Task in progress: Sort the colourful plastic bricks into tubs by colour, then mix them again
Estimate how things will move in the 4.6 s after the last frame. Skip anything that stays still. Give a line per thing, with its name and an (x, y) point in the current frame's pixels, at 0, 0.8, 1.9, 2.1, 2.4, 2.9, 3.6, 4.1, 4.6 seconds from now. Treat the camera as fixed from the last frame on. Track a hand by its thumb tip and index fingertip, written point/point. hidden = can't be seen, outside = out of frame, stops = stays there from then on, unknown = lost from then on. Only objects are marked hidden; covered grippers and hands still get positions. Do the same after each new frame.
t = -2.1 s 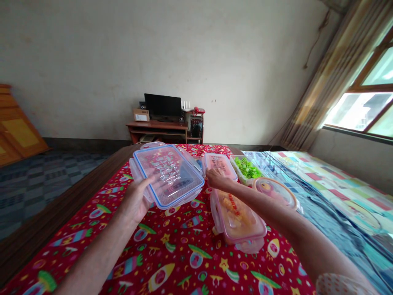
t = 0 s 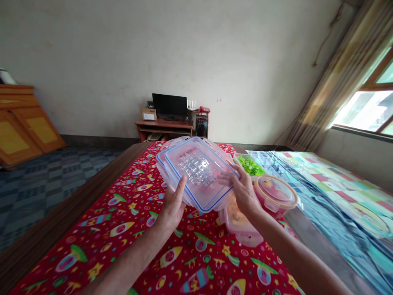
large clear lid with blue seal: (193, 173) (156, 159) (183, 172) (189, 177) (195, 179) (194, 177) (175, 166) (193, 178) (191, 179)
large clear lid with blue seal: (200, 172) (162, 156) (186, 171) (193, 176) (198, 178) (197, 176) (180, 165) (196, 177) (194, 178)
smaller clear lid with blue seal: hidden (198, 163) (193, 169) (198, 177) (204, 182) (204, 179) (187, 165) (202, 180) (198, 181)
clear lid with red seal: (241, 217) (241, 217) (241, 217) (241, 217) (241, 217) (241, 217) (248, 194) (261, 153) (203, 176)
left hand: (188, 176)/(184, 170) (140, 162)/(142, 151) (176, 174)/(175, 168) (186, 177)/(185, 172) (193, 186)/(188, 176) (193, 185)/(186, 175) (175, 174)/(169, 163) (192, 185)/(186, 175) (189, 179)/(185, 173)
right hand: (231, 172)/(228, 167) (188, 181)/(191, 168) (230, 154)/(236, 159) (220, 175)/(227, 181) (222, 181)/(229, 195) (239, 191)/(242, 196) (258, 217)/(249, 198) (289, 160)/(283, 150) (221, 190)/(220, 176)

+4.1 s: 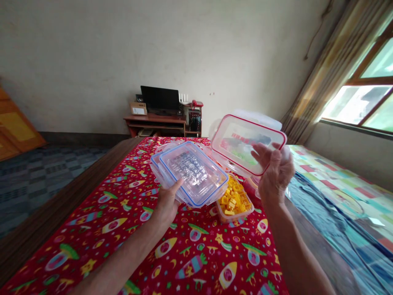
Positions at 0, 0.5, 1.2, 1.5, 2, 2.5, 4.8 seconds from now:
large clear lid with blue seal: (185, 172) (184, 173) (185, 175) (187, 175) (192, 178) (200, 183) (282, 237)
large clear lid with blue seal: (187, 171) (186, 172) (188, 173) (190, 175) (195, 177) (202, 183) (283, 236)
smaller clear lid with blue seal: (193, 173) (190, 174) (193, 175) (194, 176) (200, 181) (206, 187) (284, 235)
clear lid with red seal: (248, 144) (194, 169) (194, 170) (195, 172) (200, 175) (206, 183) (285, 232)
round clear lid with orange seal: (266, 180) (266, 180) (266, 181) (270, 167) (220, 162) (206, 173) (277, 228)
left hand: (184, 179)/(178, 170) (181, 174)/(177, 167) (182, 179)/(178, 168) (184, 180)/(180, 170) (189, 182)/(182, 172) (187, 177)/(189, 175) (193, 198)/(196, 197)
right hand: (276, 151)/(271, 142) (212, 182)/(212, 170) (262, 197)/(257, 183) (277, 175)/(270, 165) (238, 140)/(236, 150) (218, 155)/(217, 157) unknown

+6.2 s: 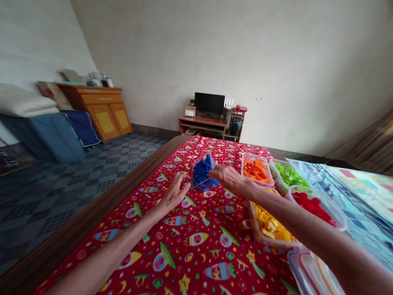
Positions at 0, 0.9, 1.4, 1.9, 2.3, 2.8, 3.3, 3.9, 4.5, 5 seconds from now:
small clear square tub: (205, 174) (171, 176) (173, 170) (180, 171) (177, 170) (185, 157) (199, 153) (224, 157) (225, 154) (225, 154)
bunch of blue bricks: (204, 174) (174, 190) (165, 195) (169, 197) (171, 197) (175, 195) (175, 195) (178, 195) (178, 197) (169, 196)
right hand: (216, 175)/(212, 177) (165, 190)/(166, 191) (176, 190)/(178, 185) (189, 179)/(186, 181) (190, 185)/(188, 188) (198, 172)/(197, 174) (216, 159)/(213, 162) (234, 160)/(232, 160) (268, 174)/(266, 174) (269, 168)/(267, 171)

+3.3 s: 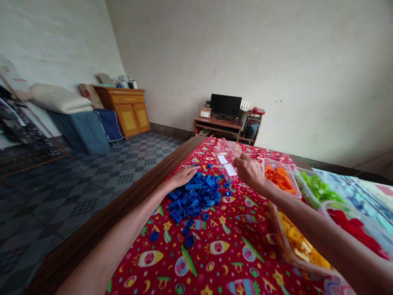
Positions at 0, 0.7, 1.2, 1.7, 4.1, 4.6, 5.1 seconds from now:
small clear square tub: (230, 157) (249, 162) (251, 159) stops
large clear rectangular tub: (281, 179) (281, 179) (280, 177) (279, 173) (225, 186) (235, 180) (233, 179)
bunch of orange bricks: (279, 178) (279, 178) (279, 177) (279, 172) (212, 218) (213, 212) (213, 214)
left hand: (197, 171)/(200, 168) (216, 190)/(220, 182) (209, 177)/(210, 172) (197, 170)/(199, 168) (222, 191)/(221, 189) (219, 194)/(218, 194) (228, 206)/(227, 205)
right hand: (239, 164)/(235, 166) (256, 166)/(253, 165) (294, 184)/(291, 183) (296, 178)/(294, 181) (212, 163)/(210, 162) (227, 167)/(223, 165) (227, 168)/(223, 166)

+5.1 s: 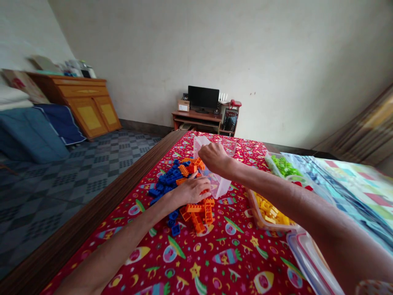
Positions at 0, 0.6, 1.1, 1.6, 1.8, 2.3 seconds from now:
large clear rectangular tub: (212, 167) (213, 170) (226, 152) (254, 152) (255, 155) (258, 161)
left hand: (210, 193)/(209, 192) (199, 174)/(199, 176) (188, 162)/(191, 162) (170, 161)/(174, 161) stops
right hand: (205, 158)/(202, 157) (211, 159)/(205, 158) (240, 144)/(234, 134) (270, 154)/(265, 154) (270, 158)/(266, 158) (261, 157)/(260, 158)

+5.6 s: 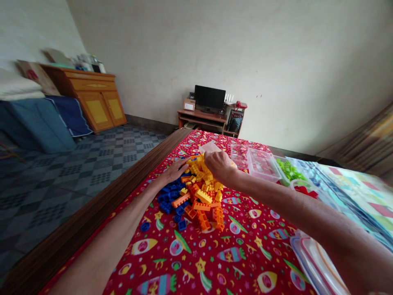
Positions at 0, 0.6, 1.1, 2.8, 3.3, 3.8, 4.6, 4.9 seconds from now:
oblong clear tub: (217, 161) (219, 158) (222, 153) (272, 196) (273, 200) stops
round clear tub: (306, 192) (306, 192) (306, 192) (306, 192) (318, 200) (282, 185) (219, 160) (220, 154)
bunch of yellow bricks: (204, 176) (208, 180) (210, 184) stops
bunch of red bricks: (306, 192) (306, 192) (306, 192) (306, 192) (320, 196) (281, 186) (214, 168) (206, 177)
right hand: (209, 168)/(203, 164) (224, 158)/(216, 153) (230, 157)/(221, 149) (286, 196)/(289, 201) (331, 199)/(331, 205) unknown

